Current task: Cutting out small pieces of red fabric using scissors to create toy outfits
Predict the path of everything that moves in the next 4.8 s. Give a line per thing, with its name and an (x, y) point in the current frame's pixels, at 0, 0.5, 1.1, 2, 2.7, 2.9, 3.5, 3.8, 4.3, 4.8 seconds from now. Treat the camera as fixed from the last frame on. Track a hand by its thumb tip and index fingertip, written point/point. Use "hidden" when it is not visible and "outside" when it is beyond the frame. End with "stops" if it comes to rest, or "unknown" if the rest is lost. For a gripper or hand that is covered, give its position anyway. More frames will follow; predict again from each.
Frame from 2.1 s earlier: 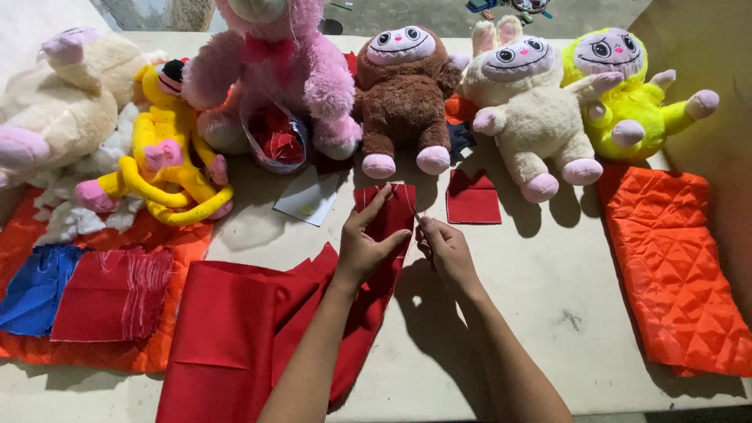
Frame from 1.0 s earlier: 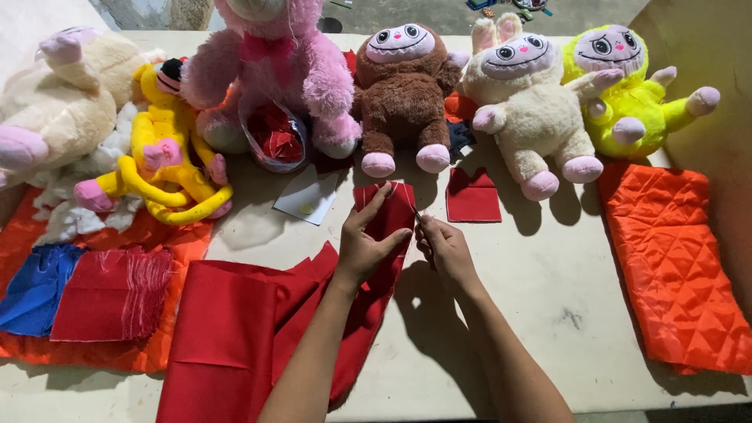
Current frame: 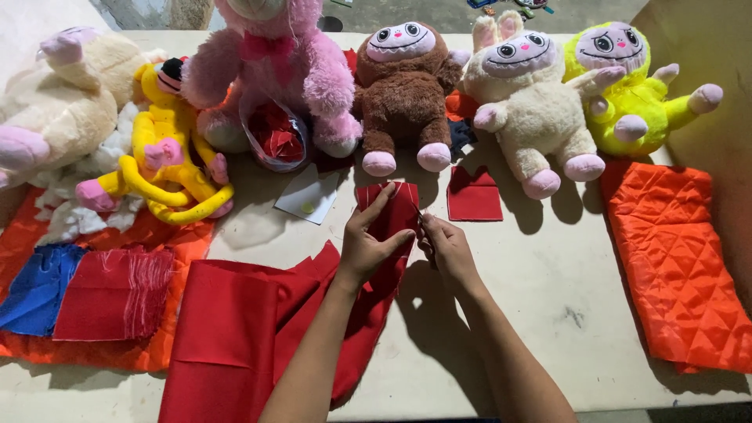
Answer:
small black thread snips: (422, 222) (422, 221) (422, 221) (424, 224) (432, 221) (435, 220) (436, 219) (437, 218) (439, 214) (452, 209)
left hand: (417, 232)/(392, 179) (415, 231)/(390, 177) (417, 232)/(392, 179) (421, 235)/(397, 181) (431, 241)/(407, 188) (434, 244)/(411, 189) (437, 247)/(416, 190) (440, 249)/(420, 192) (432, 247)/(414, 191) (421, 242)/(417, 202)
right hand: (426, 212)/(423, 239) (427, 213)/(422, 239) (424, 212)/(424, 241) (429, 212)/(426, 242) (433, 209)/(427, 240) (436, 208)/(429, 237) (439, 207)/(428, 232) (443, 207)/(430, 228) (446, 206)/(429, 230) (427, 210)/(434, 212)

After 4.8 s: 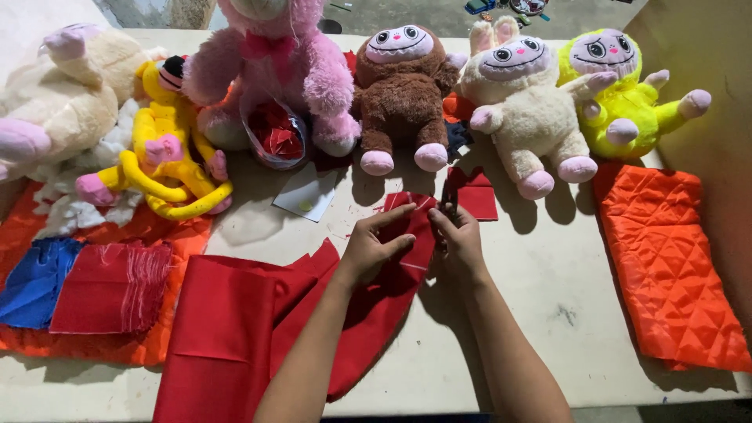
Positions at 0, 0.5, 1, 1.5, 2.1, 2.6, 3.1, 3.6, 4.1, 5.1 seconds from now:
small black thread snips: (449, 207) (463, 204) (434, 202) (409, 225) (406, 234) stops
large red fabric: (282, 320) (279, 323) (274, 321) (270, 324) (272, 320) (269, 327) stops
left hand: (418, 239)/(415, 199) (410, 243)/(409, 193) (388, 231)/(389, 202) (380, 231)/(380, 197) (382, 242)/(389, 221) (384, 240)/(386, 213) (381, 240)/(383, 210) (387, 243)/(392, 210) (387, 244)/(391, 208) (387, 244)/(388, 204)
right hand: (425, 208)/(431, 210) (440, 204)/(444, 205) (438, 198)/(426, 220) (418, 220)/(410, 239) (416, 227)/(407, 245) (413, 235)/(397, 234) (412, 235)/(397, 232) (410, 234)/(398, 235) (413, 234)/(401, 236) (414, 235)/(405, 240)

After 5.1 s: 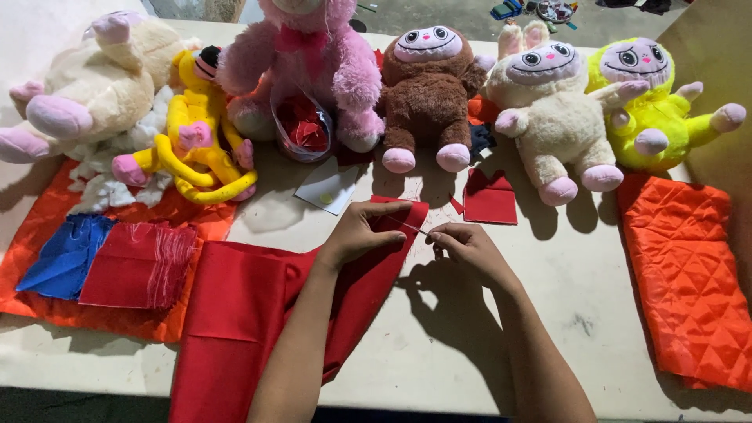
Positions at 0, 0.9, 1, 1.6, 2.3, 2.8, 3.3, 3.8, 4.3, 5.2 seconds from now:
left hand: (407, 240)/(410, 200) (408, 240)/(414, 200) (407, 240)/(413, 200) (407, 241)/(413, 201) (416, 241)/(419, 200) (417, 243)/(418, 199) (417, 242)/(417, 196) (418, 245)/(418, 196) stops

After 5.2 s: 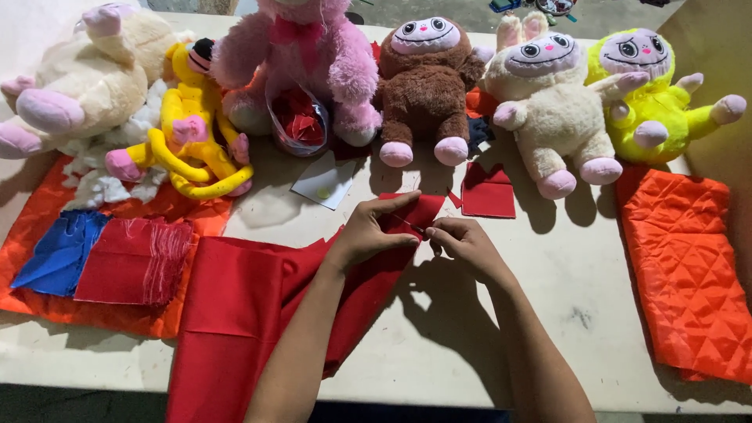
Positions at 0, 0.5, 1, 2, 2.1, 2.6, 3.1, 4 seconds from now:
small black thread snips: (422, 231) (423, 232) (424, 233) (427, 238) (427, 238) (445, 235) (421, 234) (413, 232)
left hand: (419, 244)/(420, 189) (420, 246)/(421, 190) (422, 248)/(425, 192) (427, 253)/(431, 195) (428, 253)/(434, 196) (405, 232)/(418, 205) (408, 243)/(418, 207) (415, 251)/(425, 210)
right hand: (427, 229)/(426, 243) (428, 229)/(429, 244) (426, 231)/(428, 245) (425, 229)/(428, 244) (424, 229)/(428, 246) (454, 230)/(445, 246) (427, 234)/(417, 242) (425, 233)/(424, 251)

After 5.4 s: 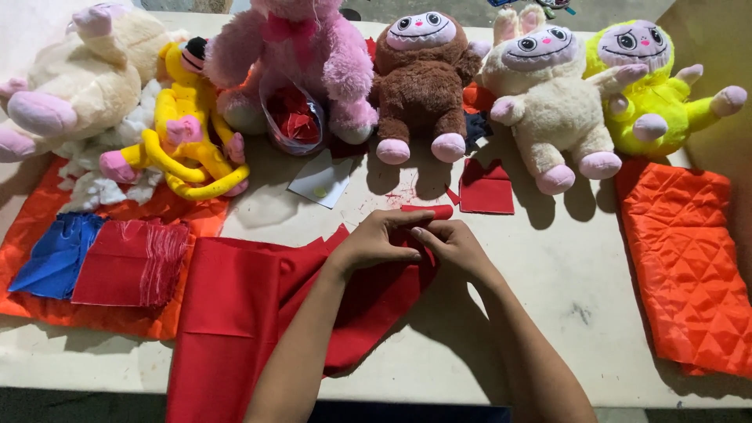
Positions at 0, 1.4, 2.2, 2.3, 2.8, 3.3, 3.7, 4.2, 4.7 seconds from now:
small black thread snips: (411, 234) (443, 209) (452, 204) (456, 201) (451, 200) (423, 211) stops
small chalk-marked red fabric piece: hidden (414, 219) (392, 199) (388, 198) (388, 196) (370, 187) stops
left hand: (422, 261)/(432, 211) (397, 204)/(410, 201) (403, 219)/(395, 211) (402, 216)/(392, 208) (399, 220)/(390, 212) (392, 198)/(379, 187) (400, 199)/(388, 186) (397, 202)/(384, 188) (393, 202)/(380, 190)
right hand: (415, 231)/(425, 253) (414, 222)/(422, 229) (428, 211)/(430, 206) (435, 205)/(436, 205) (429, 208)/(431, 212) (431, 203)/(413, 225) (434, 203)/(420, 223) stops

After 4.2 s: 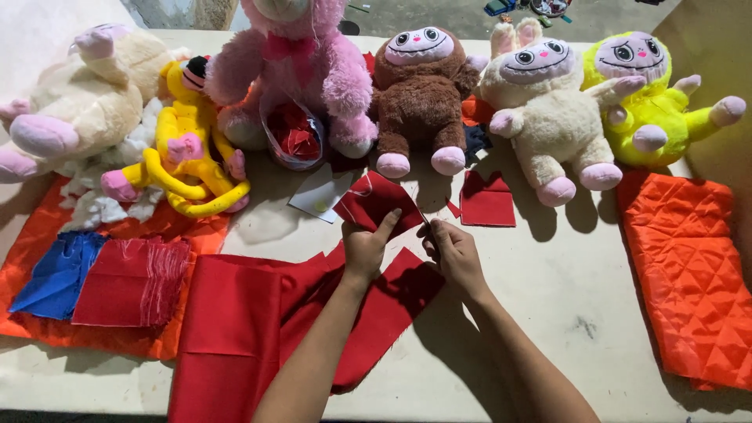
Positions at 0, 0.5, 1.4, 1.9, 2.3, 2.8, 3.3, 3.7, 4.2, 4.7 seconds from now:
small black thread snips: (427, 223) (426, 223) (439, 227) (434, 225) (436, 224) (444, 216) (453, 212) (449, 207) (444, 203) (424, 216)
small chalk-marked red fabric piece: (378, 206) (374, 205) (386, 210) (387, 209) (386, 209) (382, 208) (378, 209) (387, 212) (402, 218) (399, 255)
left hand: (398, 217)/(384, 203) (394, 217)/(381, 205) (406, 221)/(394, 207) (407, 223)/(395, 210) (404, 225)/(392, 210) (397, 221)/(389, 211) (395, 222)/(383, 211) (401, 224)/(388, 211) (358, 206)/(385, 204) (396, 230)/(392, 219)
right hand: (435, 216)/(420, 233) (436, 216)/(421, 236) (447, 213)/(438, 238) (444, 214)/(440, 239) (444, 214)/(435, 242) (432, 222)/(430, 220) (441, 218)/(437, 224) (434, 212)/(432, 212) (428, 210)/(435, 219) (405, 233)/(408, 229)

